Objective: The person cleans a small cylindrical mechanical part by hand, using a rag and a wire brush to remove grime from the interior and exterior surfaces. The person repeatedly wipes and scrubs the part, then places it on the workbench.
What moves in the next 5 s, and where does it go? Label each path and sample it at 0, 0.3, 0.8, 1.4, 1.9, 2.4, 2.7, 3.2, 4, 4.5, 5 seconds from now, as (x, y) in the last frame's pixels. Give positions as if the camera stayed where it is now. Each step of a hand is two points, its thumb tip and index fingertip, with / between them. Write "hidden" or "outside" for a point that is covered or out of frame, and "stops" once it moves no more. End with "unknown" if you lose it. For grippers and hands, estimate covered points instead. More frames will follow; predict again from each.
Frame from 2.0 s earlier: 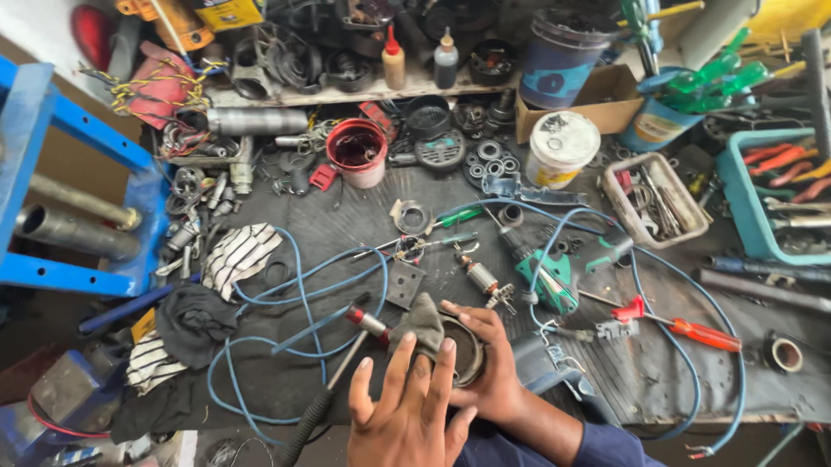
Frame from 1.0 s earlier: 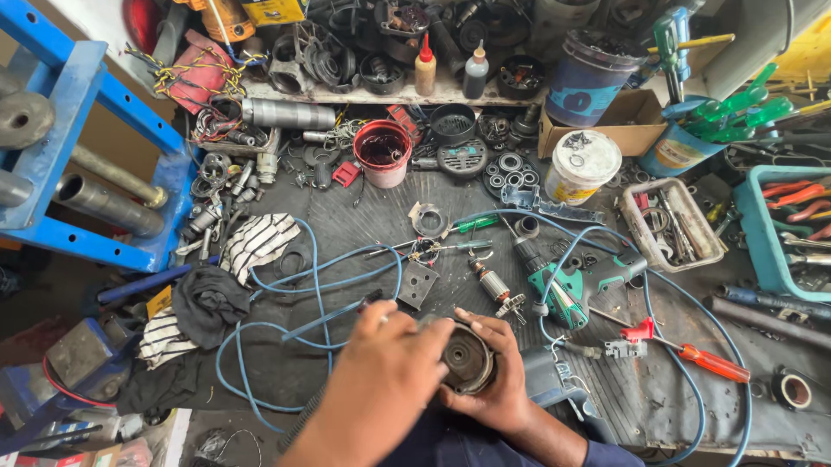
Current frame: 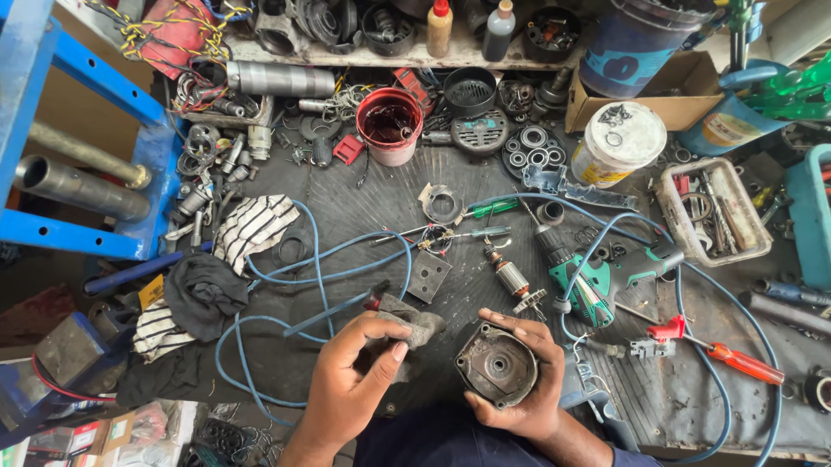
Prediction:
round metal gear housing: (497, 366) (497, 363) (494, 361) (492, 360) (489, 359) (488, 365) (489, 364) (506, 364) (494, 358) (475, 375) (470, 375)
grey cleaning rag: (403, 330) (407, 323) (409, 312) (419, 308) (413, 311) (449, 321) (457, 320) (472, 331) (450, 349) (235, 359) (246, 329)
left hand: (404, 349)/(405, 336) (408, 345)/(408, 334) (407, 331)/(407, 322) (418, 325)/(416, 312) (395, 331)/(401, 314) (434, 363)/(449, 332) (451, 374)/(469, 340) (480, 393)/(508, 370) (409, 375)/(405, 354) (148, 436)/(99, 400) (275, 299)/(273, 264)
right hand: (469, 393)/(520, 331) (467, 392)/(518, 328) (466, 394)/(514, 328) (464, 393)/(510, 327) (463, 392)/(508, 326) (459, 396)/(503, 329) (460, 396)/(505, 326) (467, 402)/(507, 324) (466, 387)/(509, 320) (453, 407)/(487, 341) (447, 405)/(482, 339)

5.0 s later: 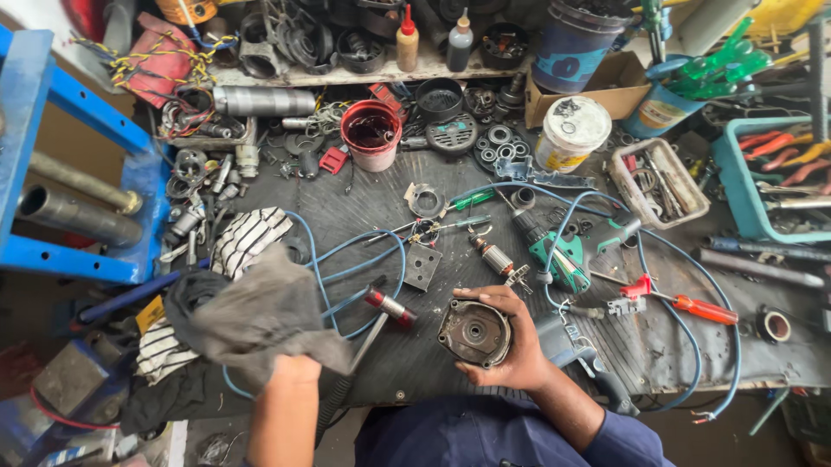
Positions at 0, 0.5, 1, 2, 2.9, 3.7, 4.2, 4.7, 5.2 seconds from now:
round metal gear housing: (475, 333) (474, 342) (461, 345) (484, 338) (485, 339) (493, 326) (503, 333) stops
grey cleaning rag: (266, 318) (452, 338) (448, 348) (475, 337) (475, 333) (433, 335) (369, 300) (376, 295) (387, 295)
left hand: (292, 286)/(284, 258) (471, 371)/(436, 286) (472, 351)/(434, 285) (476, 310)/(458, 288) (494, 319)/(471, 291) (395, 307)/(389, 277) (357, 288)/(351, 284) (364, 293)/(364, 292) (381, 295)/(380, 294)
right hand: (458, 366)/(483, 298) (455, 383)/(468, 305) (442, 367)/(459, 313) (458, 356)/(475, 301) (454, 363)/(482, 304) (474, 363)/(501, 291) (490, 368)/(510, 295) stops

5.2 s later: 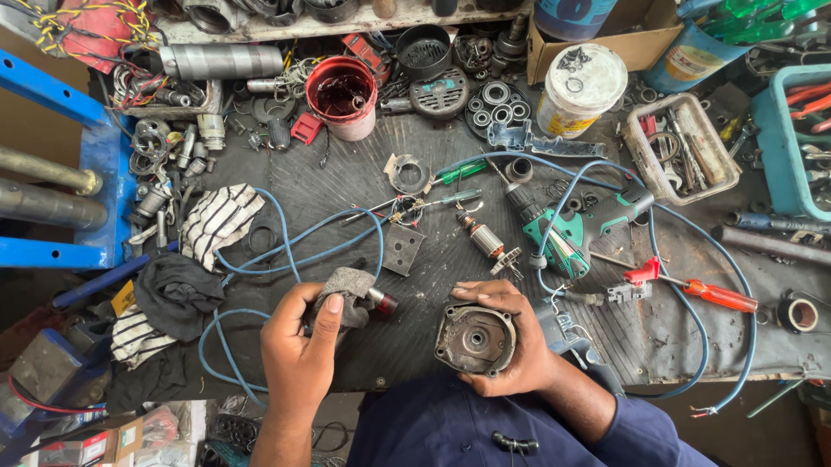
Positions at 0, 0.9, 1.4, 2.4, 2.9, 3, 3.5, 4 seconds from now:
round metal gear housing: (475, 339) (474, 339) (474, 339) (474, 340) (473, 341) (473, 341) (470, 333) (453, 334)
grey cleaning rag: (345, 297) (348, 296) (349, 296) (354, 297) (391, 339) (411, 349) (455, 322) (439, 316)
left hand: (336, 299)/(339, 295) (344, 299)/(343, 292) (346, 299)/(346, 293) (350, 299)/(350, 293) (404, 349)/(394, 321) (433, 361)/(409, 340) (462, 365)/(478, 320) (419, 364)/(438, 316)
right hand: (464, 376)/(482, 299) (462, 374)/(480, 300) (462, 375)/(480, 299) (463, 377)/(479, 301) (462, 379)/(479, 302) (461, 379)/(478, 302) (443, 370)/(472, 297) (429, 369)/(461, 295)

